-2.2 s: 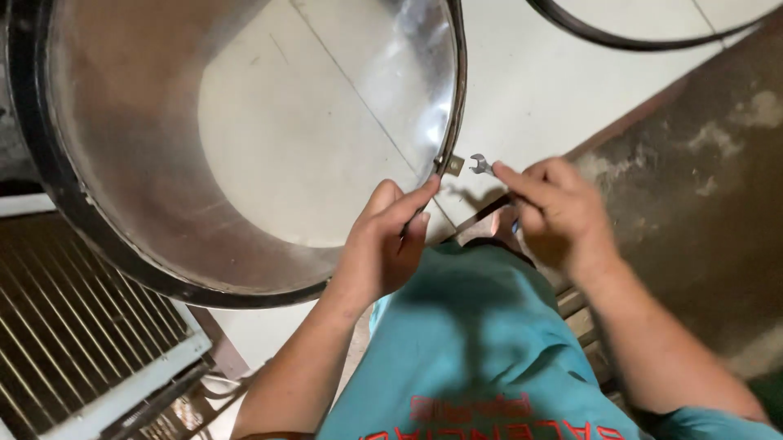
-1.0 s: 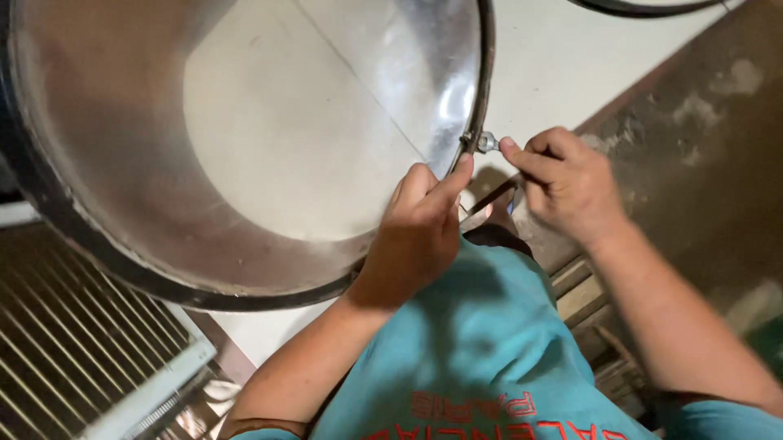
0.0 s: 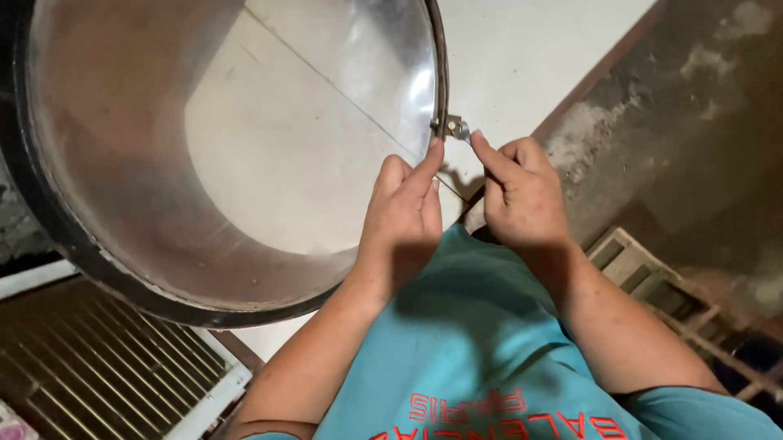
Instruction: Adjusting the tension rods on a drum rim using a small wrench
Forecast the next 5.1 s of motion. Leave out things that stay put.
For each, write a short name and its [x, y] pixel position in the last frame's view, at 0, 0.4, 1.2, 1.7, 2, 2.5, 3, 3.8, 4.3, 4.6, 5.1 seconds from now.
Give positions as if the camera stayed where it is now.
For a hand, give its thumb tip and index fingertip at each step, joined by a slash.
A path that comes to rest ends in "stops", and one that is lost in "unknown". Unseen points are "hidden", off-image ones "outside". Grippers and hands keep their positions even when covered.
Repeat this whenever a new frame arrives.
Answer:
small silver open-end wrench: [466, 133] [458, 134] [470, 68] [461, 122] [451, 120] [462, 107] [474, 78] [448, 114] [458, 93] [459, 42] [450, 112]
metal drum shell with black rim: [223, 110] [217, 129] [226, 120] [221, 114] [216, 122] [210, 131] [231, 112] [210, 129] [219, 128] [219, 116] [215, 119]
small metal lug bolt: [437, 123] [434, 125] [429, 113] [428, 112] [427, 113] [431, 112] [429, 107] [426, 110] [426, 108] [419, 103] [420, 104]
left hand: [429, 180]/[440, 144] [436, 184]/[442, 142] [423, 178]/[433, 137] [418, 168]/[434, 133] [426, 173]/[433, 134] [416, 180]/[431, 133] [419, 176]/[432, 133] [428, 176]/[432, 132] [419, 180]/[431, 130] [412, 169]/[425, 131] [416, 160]/[428, 124]
right hand: [491, 165]/[474, 139] [458, 186]/[461, 139] [518, 56]/[458, 78] [488, 150]/[467, 123] [466, 166]/[453, 124] [518, 104]/[463, 102] [518, 100]/[473, 78] [456, 181]/[454, 117] [480, 81]/[454, 90] [529, 30]/[460, 43] [472, 141]/[454, 113]

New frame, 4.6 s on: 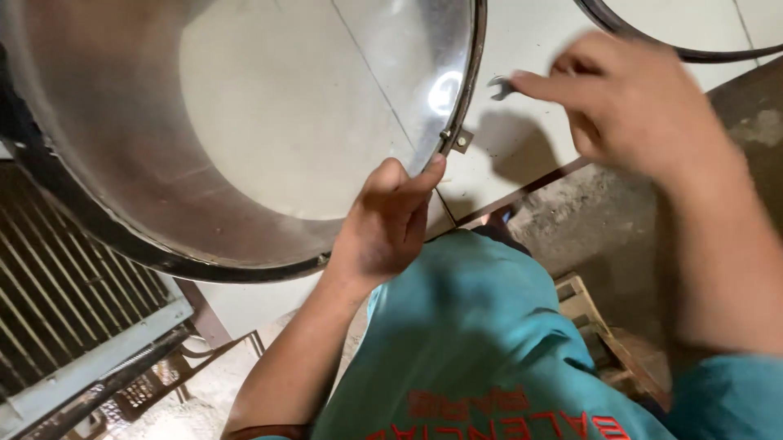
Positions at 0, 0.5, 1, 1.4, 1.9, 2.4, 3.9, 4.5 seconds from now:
small silver open-end wrench: [507, 87] [472, 150] [472, 141] [475, 126] [484, 150] [479, 148] hidden hidden
longer steel wrench: hidden hidden hidden hidden [435, 165] [439, 154] [414, 138] [437, 137]
left hand: [415, 195]/[441, 164] [422, 189]/[446, 160] [420, 194]/[443, 160] [423, 186]/[447, 159] [426, 190]/[425, 160] [418, 195]/[425, 164] [387, 163]/[391, 175] [435, 168]/[434, 163]
right hand: [578, 103]/[507, 89] [482, 185]/[475, 153] [489, 182]/[473, 145] [529, 100]/[477, 112] [463, 134]/[471, 125] [465, 132]/[473, 127] [516, 86]/[507, 59] [491, 96]/[481, 69]

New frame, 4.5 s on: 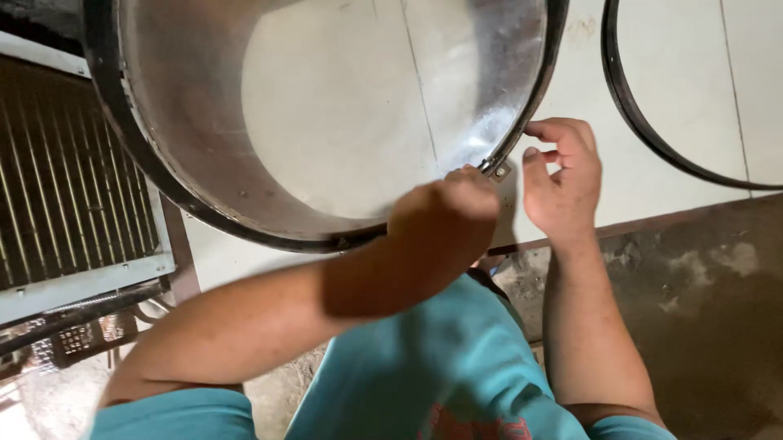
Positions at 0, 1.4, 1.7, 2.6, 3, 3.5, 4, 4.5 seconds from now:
longer steel wrench: [482, 169] [475, 156] [488, 171] hidden hidden [502, 154] [494, 161] [477, 175]
metal drum shell with black rim: [325, 59] [340, 50] [339, 55] [343, 72] [336, 74] [336, 70] stops
small metal lug bolt: [486, 164] [499, 154] [504, 153] hidden hidden [498, 164] stops
left hand: [472, 195]/[473, 190] [458, 168]/[468, 158] [453, 219]/[482, 185] [487, 176]/[504, 162] [533, 119]/[551, 96] [582, 43]/[573, 40] unknown
right hand: [531, 150]/[530, 126] [511, 175]/[521, 147] [514, 173]/[522, 146] [506, 168]/[514, 161] [512, 174]/[511, 164] [512, 176]/[516, 155] [513, 189]/[519, 161] [509, 184]/[519, 161]

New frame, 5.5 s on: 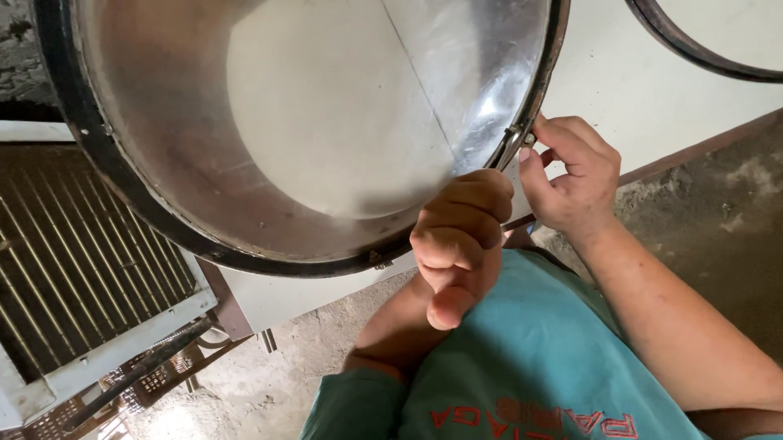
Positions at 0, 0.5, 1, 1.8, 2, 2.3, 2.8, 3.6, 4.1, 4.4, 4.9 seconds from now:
longer steel wrench: [500, 156] [496, 153] [497, 152] [513, 102] [516, 94] [503, 135] [477, 219] [503, 161] [515, 121] [521, 100] [488, 171]
metal drum shell with black rim: [301, 71] [300, 78] [300, 82] [311, 65] [310, 63] [301, 60] [301, 60] [301, 60] [308, 56] [311, 48] [299, 64]
small metal lug bolt: [514, 130] [509, 128] [506, 129] [498, 129] [497, 130] hidden hidden [513, 130] [502, 132] [497, 132] [509, 139]
left hand: [433, 331]/[463, 266] [434, 324]/[462, 266] [444, 317]/[471, 263] outside outside [512, 193]/[486, 171] [433, 253]/[439, 258] [480, 217]/[483, 196] [581, 106]/[567, 73] outside [474, 189]/[473, 167]
right hand: [522, 145]/[528, 128] [522, 145]/[529, 130] [521, 146]/[531, 133] [535, 148]/[531, 124] [532, 151]/[533, 120] [559, 174]/[554, 119] [523, 170]/[512, 154] [543, 125]/[536, 104] [536, 157]/[547, 159] [531, 153]/[533, 127] [518, 149]/[528, 122]

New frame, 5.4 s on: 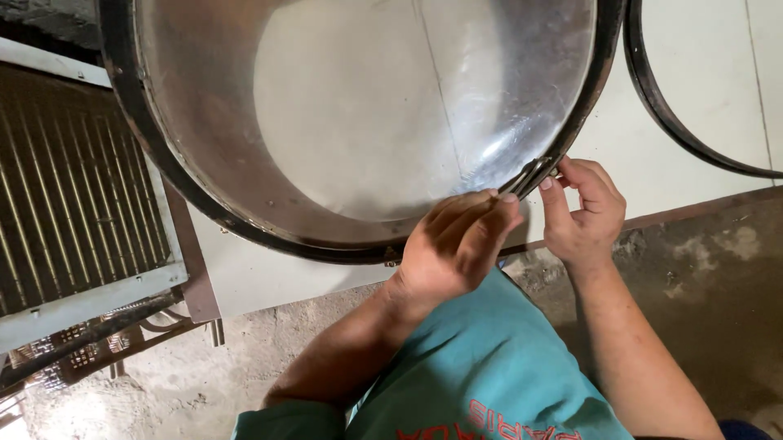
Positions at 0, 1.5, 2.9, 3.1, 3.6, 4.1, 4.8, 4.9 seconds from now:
longer steel wrench: [515, 185] [478, 191] [486, 215] [480, 196] [519, 188] [523, 189] hidden hidden
left hand: [513, 217]/[517, 202] [447, 218]/[465, 193] [461, 225]/[458, 227] [451, 230]/[443, 239] [479, 231]/[491, 196] [493, 246]/[496, 224] [553, 187]/[542, 194] [603, 154]/[570, 155]
right hand: [545, 175]/[555, 162] [544, 175]/[554, 165] [524, 205]/[520, 190] [590, 168]/[602, 138] [578, 161]/[583, 134] [569, 166]/[562, 154] [543, 190]/[560, 173] [553, 187]/[569, 193]

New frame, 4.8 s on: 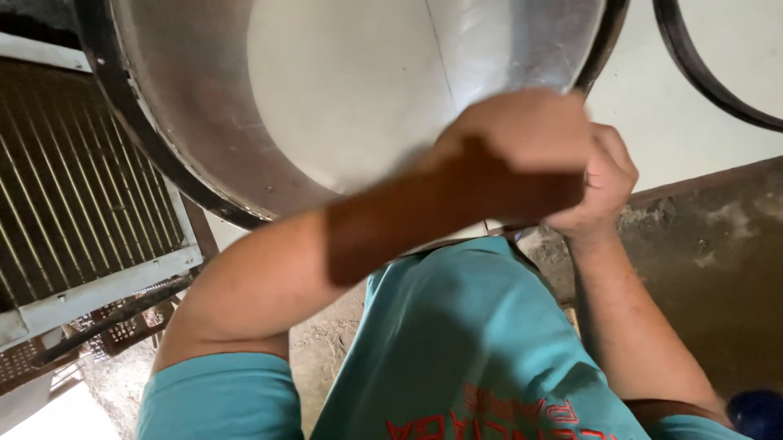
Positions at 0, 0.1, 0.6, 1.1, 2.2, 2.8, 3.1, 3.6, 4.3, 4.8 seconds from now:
longer steel wrench: hidden hidden hidden [497, 164] hidden [426, 105] [392, 146] hidden hidden hidden
metal drum shell with black rim: [350, 43] [355, 43] [357, 34] [334, 44] [347, 46] [346, 41] [344, 38] [349, 30] [352, 34] [354, 36]
left hand: [555, 166]/[544, 172] [611, 126]/[576, 129] [599, 32]/[597, 36] [459, 213]/[483, 178] [599, 55]/[645, 24] [458, 8]/outside [532, 125]/[545, 119] [541, 130]/[534, 139] [540, 132]/[528, 145] [531, 131]/[536, 139]
right hand: [546, 167]/[566, 148] [558, 164]/[576, 169] [555, 159]/[566, 132] [554, 157]/[564, 122] [553, 161]/[560, 152] [553, 162]/[560, 129] [553, 158]/[560, 129] [553, 158]/[561, 129] [553, 151]/[568, 131] [553, 149]/[565, 134]

